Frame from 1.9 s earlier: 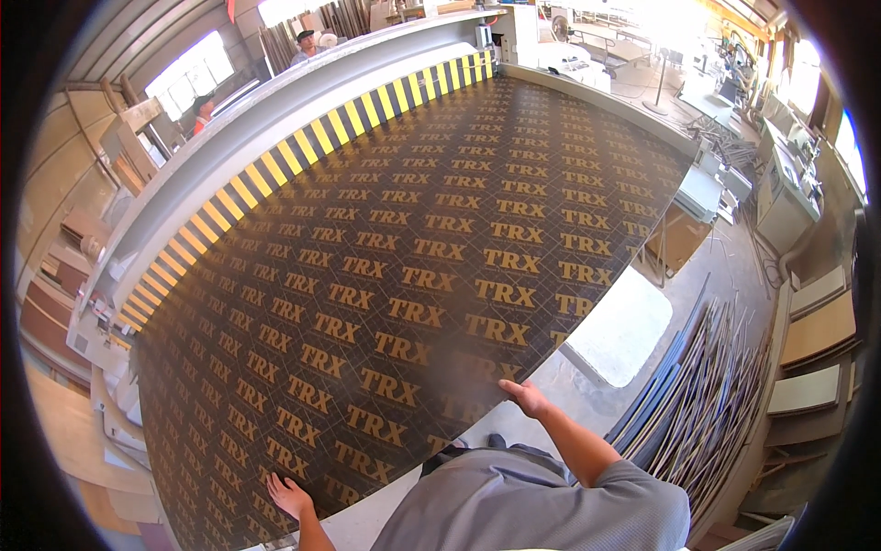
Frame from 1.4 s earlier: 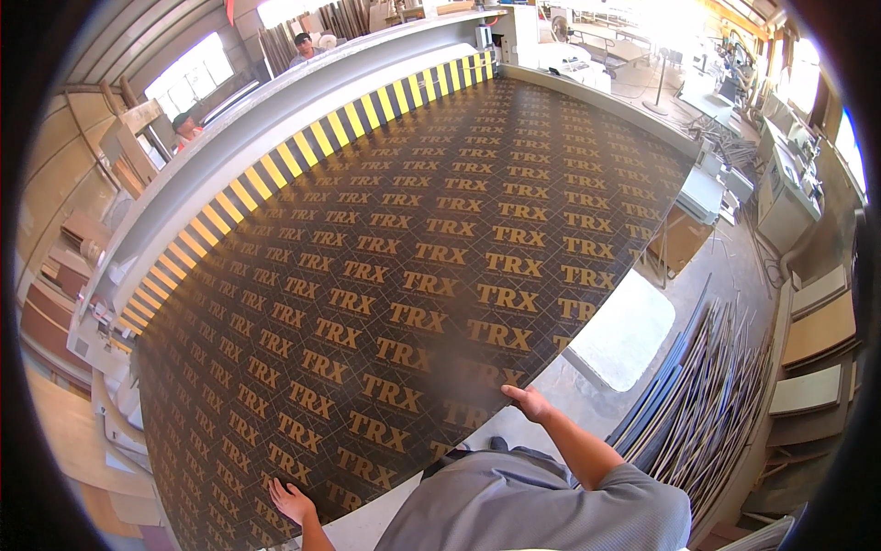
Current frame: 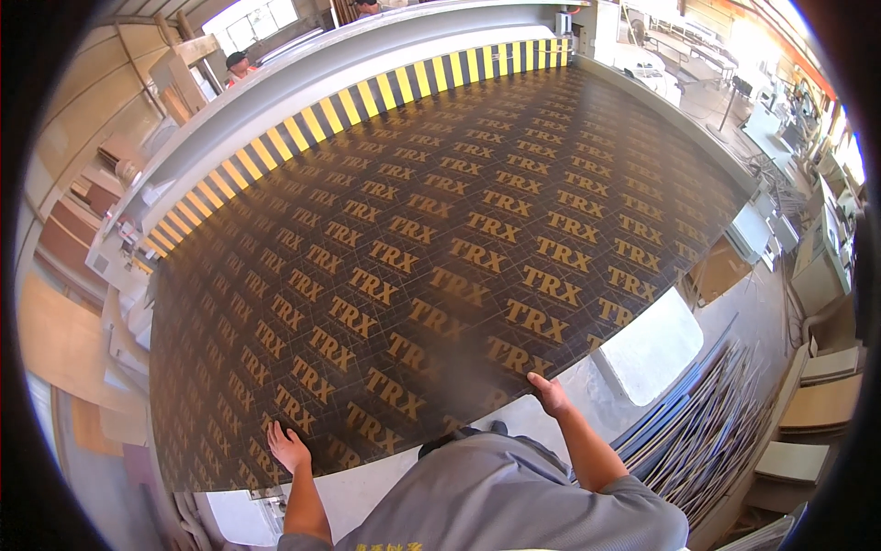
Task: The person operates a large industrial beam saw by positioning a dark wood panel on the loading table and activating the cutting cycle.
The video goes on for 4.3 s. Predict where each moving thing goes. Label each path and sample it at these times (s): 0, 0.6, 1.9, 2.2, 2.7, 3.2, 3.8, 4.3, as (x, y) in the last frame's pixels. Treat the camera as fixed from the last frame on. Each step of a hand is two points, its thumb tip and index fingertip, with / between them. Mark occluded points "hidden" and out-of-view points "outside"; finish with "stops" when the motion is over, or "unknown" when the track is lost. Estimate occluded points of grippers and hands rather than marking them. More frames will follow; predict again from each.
large dark TRX-printed wood panel: (413, 255) (401, 255) stops

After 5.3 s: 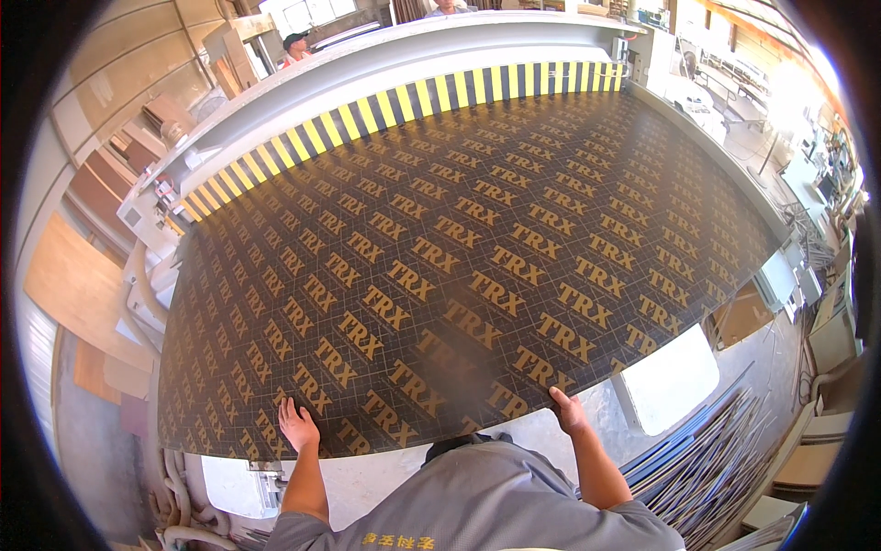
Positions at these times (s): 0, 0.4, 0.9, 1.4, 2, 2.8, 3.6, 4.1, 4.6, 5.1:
large dark TRX-printed wood panel: (439, 255) (439, 254) (440, 253) (440, 252) (441, 248) (472, 233) (482, 253) (442, 203) stops
right hand: (554, 387)/(548, 382) (554, 387)/(548, 380) (555, 386)/(547, 381) (554, 387)/(548, 379) (556, 388)/(555, 384) (551, 387)/(547, 387) (546, 372)/(539, 380) (531, 402)/(533, 406) outside outside

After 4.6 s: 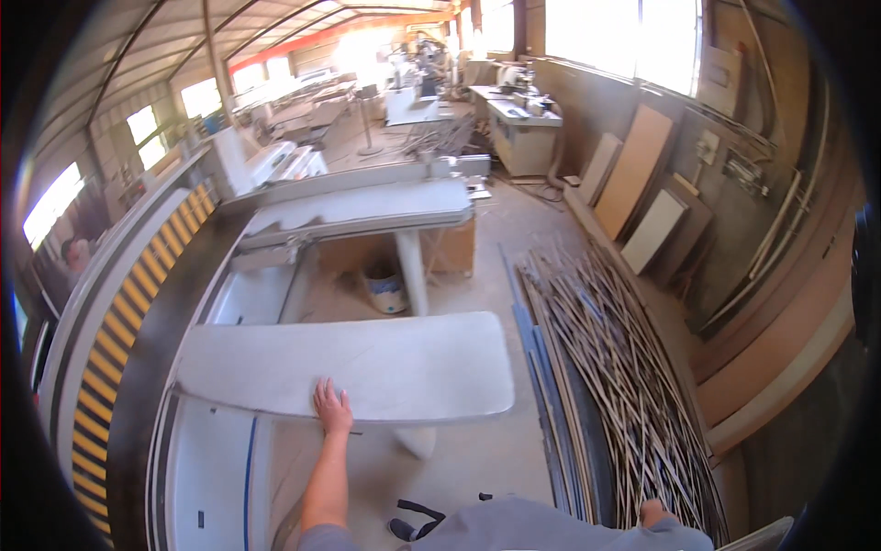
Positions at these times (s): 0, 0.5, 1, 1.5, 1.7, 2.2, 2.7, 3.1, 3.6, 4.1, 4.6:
large dark TRX-printed wood panel: (154, 344) (154, 344) (154, 344) (154, 344) (154, 344) (154, 344) (154, 344) (154, 344) (154, 344) (135, 296) (163, 230)
left hand: (344, 392)/(329, 379) (383, 329)/(370, 322) (356, 320)/(356, 327) (357, 333)/(354, 337) (363, 327)/(352, 325) (357, 327)/(344, 329) (276, 318)/(261, 315) (239, 336)/(226, 335) (172, 387)/(163, 397) (163, 351)/(156, 362) (184, 291)/(177, 297)
right hand: (636, 515)/(640, 514) (602, 475)/(604, 479) (628, 372)/(634, 377) (511, 255)/(507, 254) (442, 212)/(434, 208) (375, 215)/(365, 213) (311, 226)/(302, 224) (272, 232)/(265, 226) (280, 230)/(280, 221) (284, 228)/(284, 220) (278, 228)/(276, 221)

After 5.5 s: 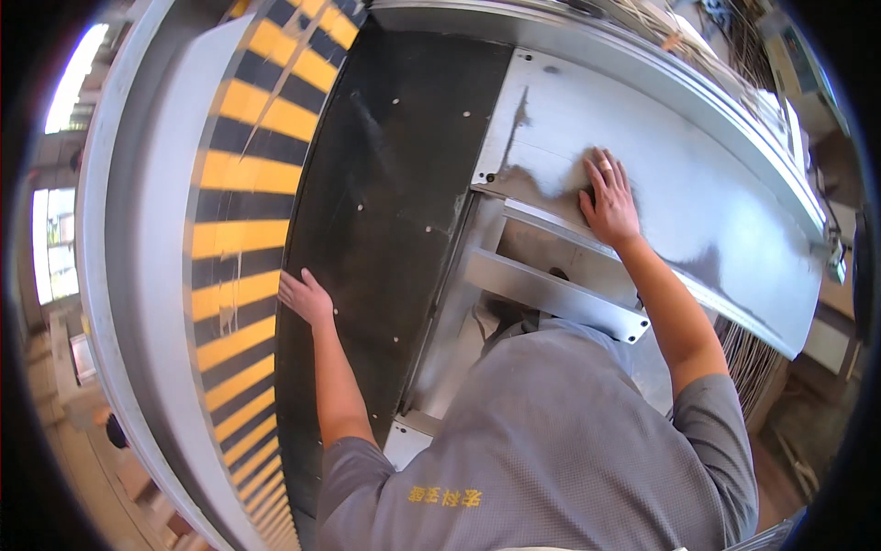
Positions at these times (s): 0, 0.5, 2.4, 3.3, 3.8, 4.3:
large dark TRX-printed wood panel: (282, 282) (286, 237) (87, 207) stops
left hand: (306, 267)/(280, 267) (291, 250)/(273, 258) (383, 459)/(375, 468) stops
right hand: (588, 191)/(593, 159) (582, 194)/(587, 160) (564, 154)/(574, 124) (559, 149)/(575, 122) stops

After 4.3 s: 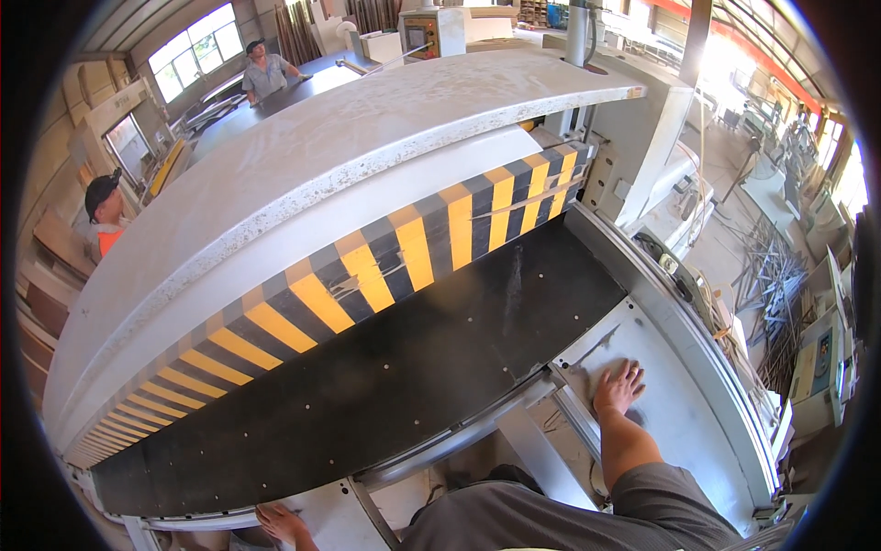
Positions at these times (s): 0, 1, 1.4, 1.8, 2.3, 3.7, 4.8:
left hand: (273, 504)/(258, 505) (245, 506)/(225, 506) stops

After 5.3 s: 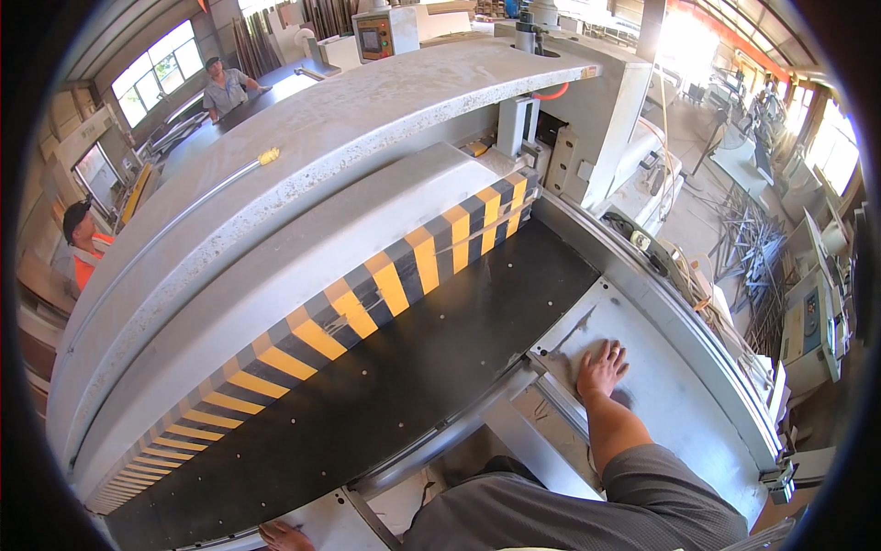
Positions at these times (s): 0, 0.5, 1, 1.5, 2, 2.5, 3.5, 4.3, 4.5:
long thin dark offcut strip: hidden hidden hidden hidden hidden hidden (382, 335) (458, 480) (435, 505)
left hand: (276, 517)/(261, 521) (273, 519)/(260, 523) (275, 518)/(262, 522) (275, 518)/(260, 521) (278, 518)/(263, 521) (284, 516)/(268, 520) (354, 364)/(336, 350) (386, 536)/(376, 528) outside

